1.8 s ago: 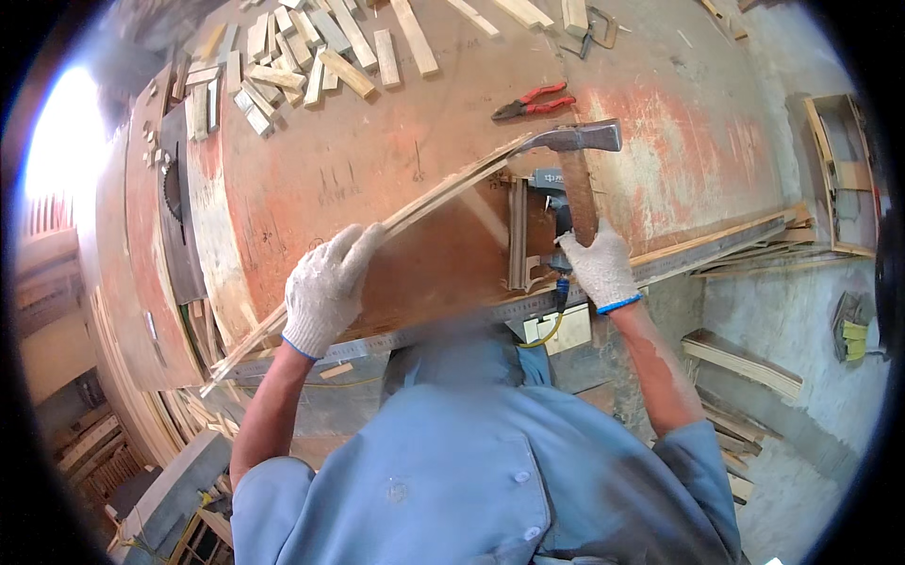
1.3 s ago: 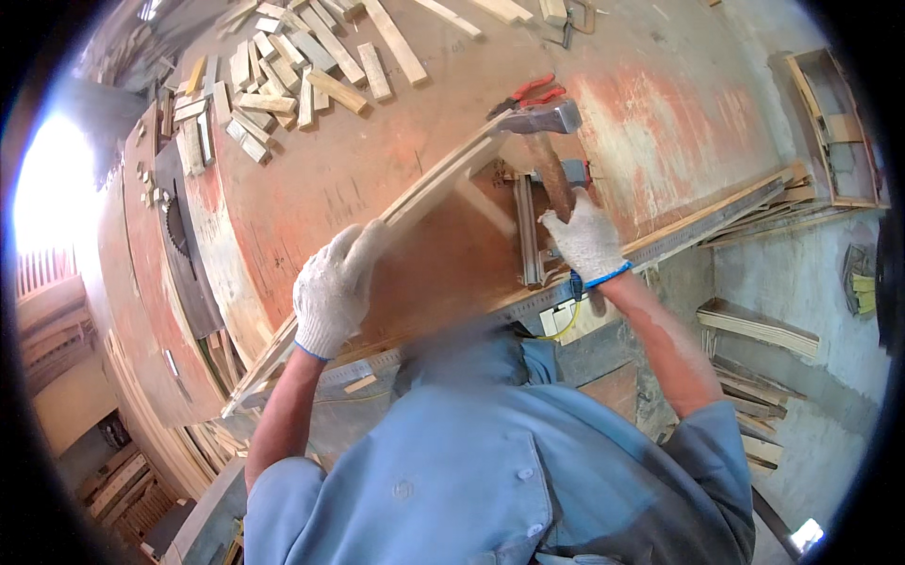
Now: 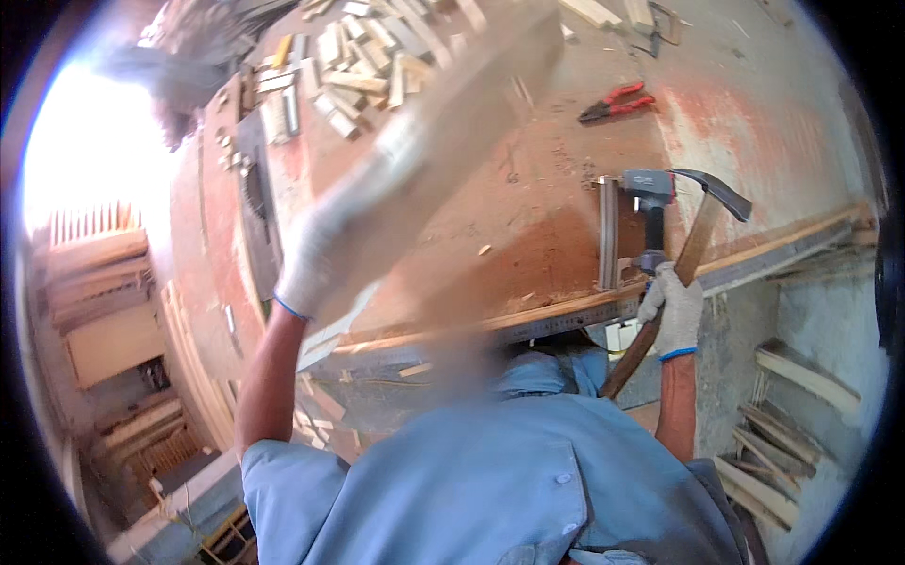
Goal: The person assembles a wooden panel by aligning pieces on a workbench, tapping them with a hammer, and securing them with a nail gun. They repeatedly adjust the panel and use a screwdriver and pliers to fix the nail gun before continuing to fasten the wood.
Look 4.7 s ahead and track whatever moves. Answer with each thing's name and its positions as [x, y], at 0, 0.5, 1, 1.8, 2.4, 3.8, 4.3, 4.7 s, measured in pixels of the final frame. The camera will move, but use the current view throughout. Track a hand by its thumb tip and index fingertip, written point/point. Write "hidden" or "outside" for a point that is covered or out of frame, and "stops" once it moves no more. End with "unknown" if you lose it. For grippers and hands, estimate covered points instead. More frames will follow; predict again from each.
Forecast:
claw hammer with wooden handle: [692, 254] [679, 260] [647, 260] [607, 275] [604, 273] [492, 298] [454, 294] [443, 286]
notched plywood panel with oval knot: hidden [337, 253] [403, 272] [392, 240] [352, 247] [367, 248] stops
notched plywood panel with dark stains: [417, 177] [411, 253] [408, 301] [395, 250] [356, 262] [372, 262] stops
left hand: [371, 217]/[367, 166] [230, 301]/[196, 297] [318, 331]/[313, 320] [294, 310]/[282, 285] [294, 293]/[281, 279] [298, 291]/[291, 279] [298, 294]/[292, 282] [299, 297]/[294, 287]
right hand: [663, 266]/[661, 281] [656, 277]/[657, 286] [627, 288]/[628, 290] [570, 300]/[574, 303] [566, 288]/[574, 292] [463, 329]/[468, 329] [438, 330]/[451, 324] [449, 325]/[468, 318]

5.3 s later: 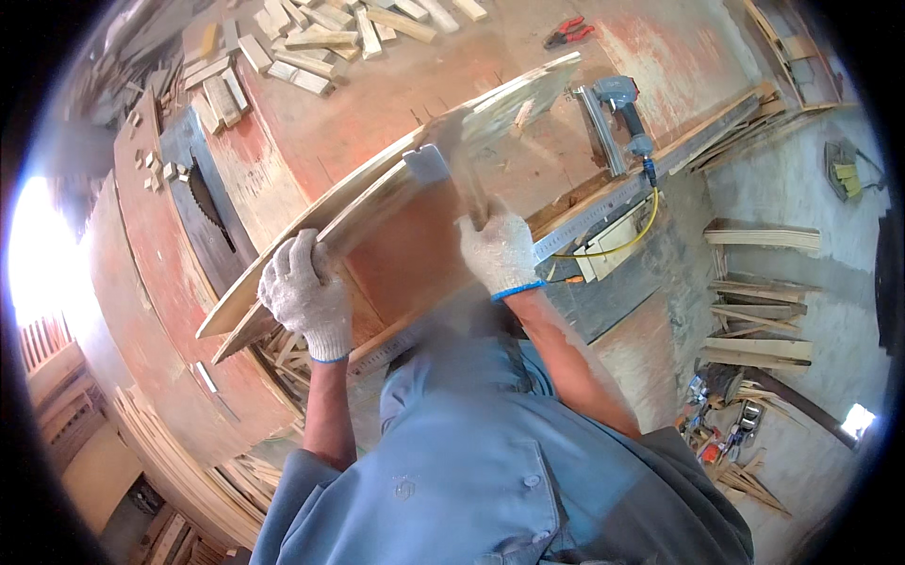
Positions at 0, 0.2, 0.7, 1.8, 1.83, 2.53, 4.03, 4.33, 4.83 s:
claw hammer with wooden handle: [464, 184] [452, 176] [506, 208] [500, 211] [516, 212] [568, 174] [493, 184] [421, 160] [593, 104]
notched plywood panel with oval knot: [375, 167] [368, 162] [415, 186] [419, 151] [419, 152] [409, 172] [391, 165] [355, 148] [409, 154]
notched plywood panel with dark stains: [386, 195] [383, 196] [421, 198] [425, 171] [426, 172] [419, 187] [407, 187] [385, 184] [427, 178]
left hand: [315, 243]/[308, 231] [308, 239]/[302, 226] [365, 245]/[359, 238] [364, 222]/[364, 207] [364, 223]/[364, 207] [366, 238]/[363, 221] [342, 261]/[340, 246] [325, 236]/[322, 226] [355, 262]/[350, 250]
right hand: [457, 225]/[478, 215] [454, 216]/[476, 203] [523, 243]/[533, 230] [501, 240]/[507, 219] [506, 240]/[511, 221] [550, 209]/[552, 209] [488, 218]/[501, 212] [420, 197]/[434, 187] [575, 144]/[576, 144]

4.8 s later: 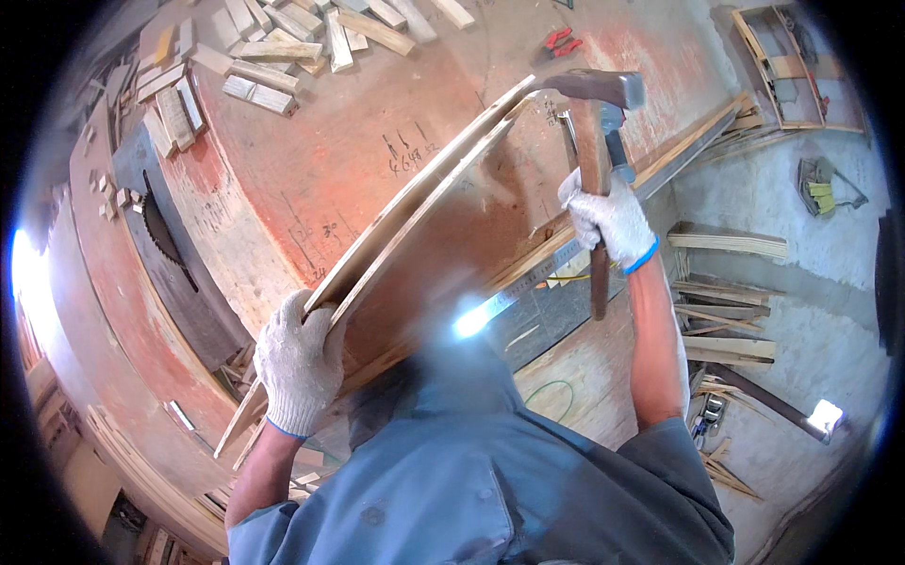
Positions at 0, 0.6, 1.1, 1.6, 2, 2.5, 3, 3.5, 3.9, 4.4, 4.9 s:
claw hammer with wooden handle: [591, 155] [552, 132] [525, 112] [608, 169] [605, 183] [534, 108] [518, 112] [511, 115] [491, 108] [524, 107] [538, 108]
notched plywood panel with oval knot: [389, 209] [375, 194] [371, 149] [376, 183] hidden hidden hidden hidden hidden [236, 407] [255, 384]
notched plywood panel with dark stains: [407, 230] [388, 225] [377, 223] [420, 233] [356, 213] [350, 218] [346, 215] [342, 223] [336, 231] [318, 257] [353, 192]
left hand: [334, 325]/[328, 312] [315, 320]/[305, 303] [294, 298]/[278, 291] [343, 376]/[343, 334] [366, 290]/[353, 261] [354, 236]/[332, 219] [357, 235]/[334, 218] [357, 237]/[334, 220] [366, 231]/[341, 214] [264, 388]/[246, 397] [302, 336]/[292, 331]
right hand: [568, 198]/[568, 197] [544, 170]/[549, 174] [509, 150]/[510, 155] [594, 188]/[595, 191] [588, 205]/[587, 206] [518, 126]/[518, 131] [505, 120]/[512, 126] [515, 139]/[523, 135] [522, 132]/[533, 115] [526, 135]/[538, 134] [538, 139]/[550, 137]

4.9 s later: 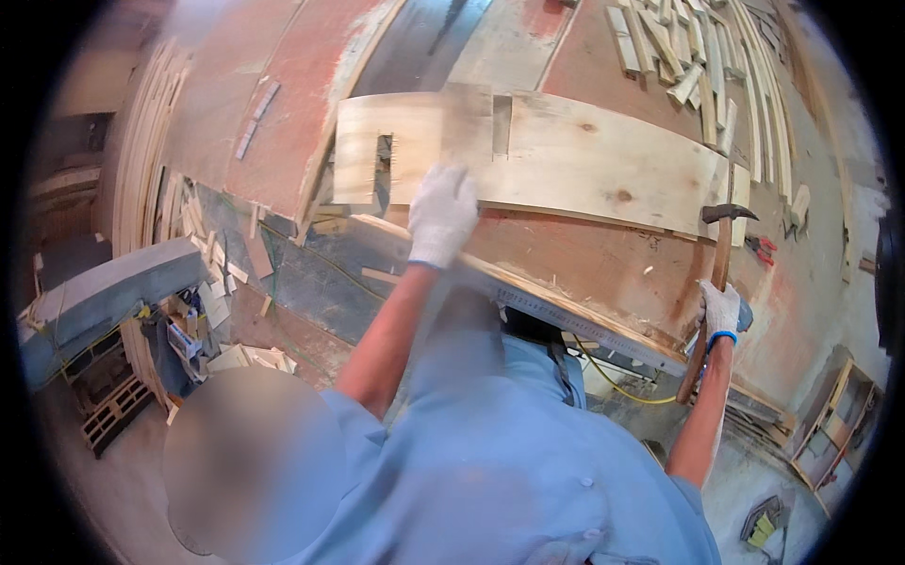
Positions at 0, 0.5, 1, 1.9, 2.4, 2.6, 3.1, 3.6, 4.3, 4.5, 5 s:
claw hammer with wooden handle: [721, 266] [715, 267] [654, 231] [523, 181] [591, 223] [628, 241] [658, 236] [610, 221] [635, 243] [626, 254] [764, 351]
notched plywood panel with oval knot: [417, 148] [456, 146] stops
notched plywood panel with dark stains: [608, 162] [605, 163] [605, 161] [606, 159] [613, 160] [641, 169] [660, 185] [662, 185] [668, 191] stops
left hand: [461, 180]/[452, 167] [494, 162]/[478, 126] [492, 219]/[483, 188] [486, 215]/[486, 192] [473, 182]/[467, 168] [528, 213]/[521, 194] [548, 260]/[554, 226] [548, 258]/[555, 228] [545, 258]/[554, 231] [543, 254]/[551, 228] [515, 224]/[514, 202]
right hand: [702, 281]/[706, 288] [695, 282]/[697, 290] [649, 271]/[658, 272] [562, 216]/[579, 209] [596, 268]/[611, 270] [623, 286]/[633, 290] [638, 287]/[649, 287] [617, 259]/[626, 255] [627, 274]/[639, 272] [639, 279]/[644, 277] [744, 337]/[739, 345]

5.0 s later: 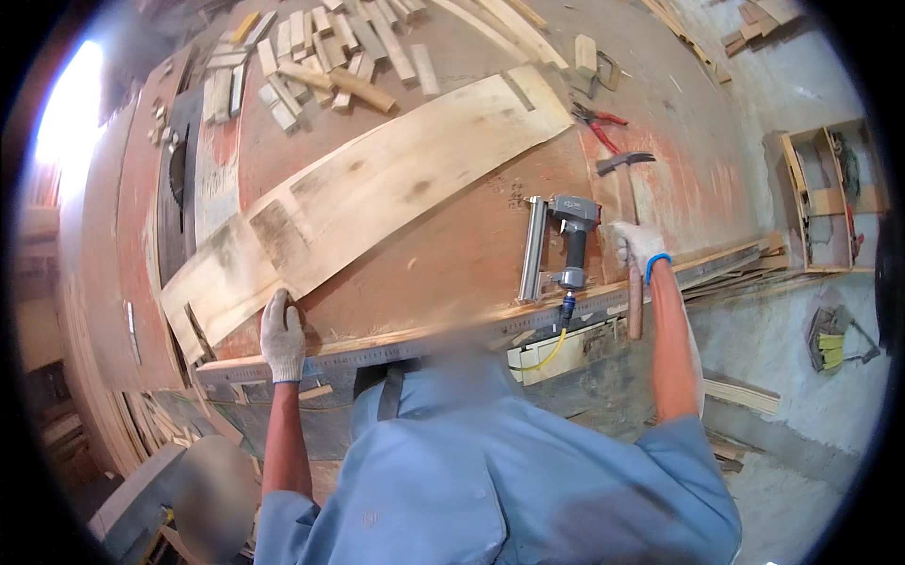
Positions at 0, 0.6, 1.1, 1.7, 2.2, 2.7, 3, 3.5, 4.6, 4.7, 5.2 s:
claw hammer with wooden handle: [628, 219] [634, 243] stops
notched plywood panel with dark stains: [410, 177] [408, 174] [413, 188] [375, 257] [316, 244] [303, 251] [304, 253] [326, 274] [339, 298] [338, 294] [323, 252]
left hand: [288, 310]/[280, 295] [284, 304]/[273, 293] [295, 317]/[304, 315] [187, 385]/[198, 377] [166, 337]/[172, 340] [174, 329]/[182, 332] [175, 319]/[183, 318] [171, 336]/[174, 329] [161, 369]/[161, 358] [161, 364]/[161, 354] [182, 309]/[182, 308]
right hand: [612, 223]/[615, 235] [563, 135]/[574, 133] [558, 114]/[567, 122] [551, 118]/[549, 126] [443, 142]/[458, 135] [417, 151]/[432, 142] [431, 144]/[440, 146] [499, 184]/[488, 178] [522, 207]/[509, 213] [518, 205]/[504, 204] [448, 168]/[462, 171]

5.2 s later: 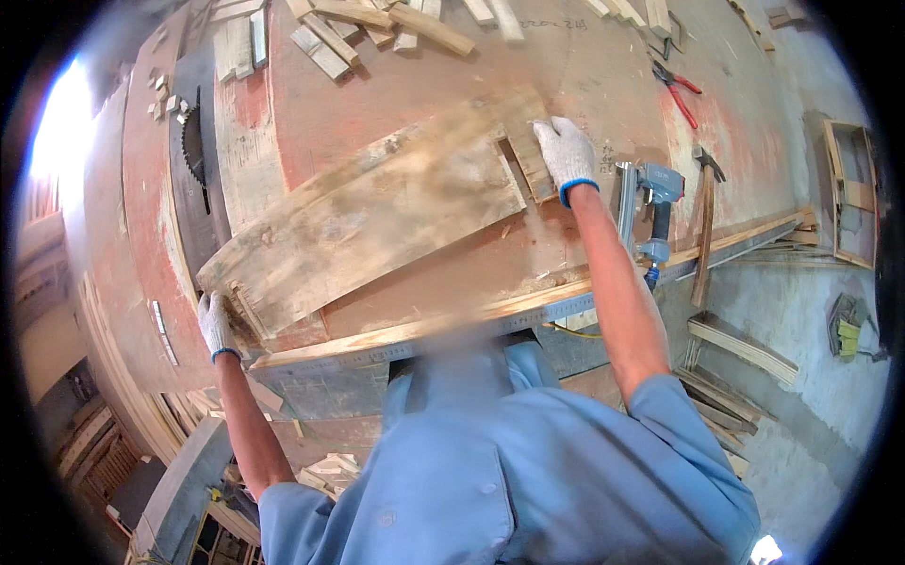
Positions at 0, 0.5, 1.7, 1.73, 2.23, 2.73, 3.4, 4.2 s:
notched plywood panel with oval knot: [331, 153] [331, 153] [331, 153] [331, 153] [422, 200] [459, 198] [444, 217] [579, 177]
notched plywood panel with dark stains: [385, 212] [376, 219] [433, 201] [433, 201] [423, 203] [445, 172] [489, 114] [489, 114]
left hand: [217, 293]/[215, 291] [219, 299]/[220, 294] [182, 291]/[193, 279] [188, 284]/[198, 273] [207, 267]/[210, 258] [219, 275]/[218, 267] [206, 307]/[203, 306] [461, 152]/[452, 126]
right hand: [537, 123]/[547, 125] [542, 125]/[560, 120] [622, 132]/[605, 131] [615, 132]/[600, 129] [583, 129]/[579, 123] [588, 145]/[583, 141] [551, 225]/[550, 214] [636, 208]/[640, 196]

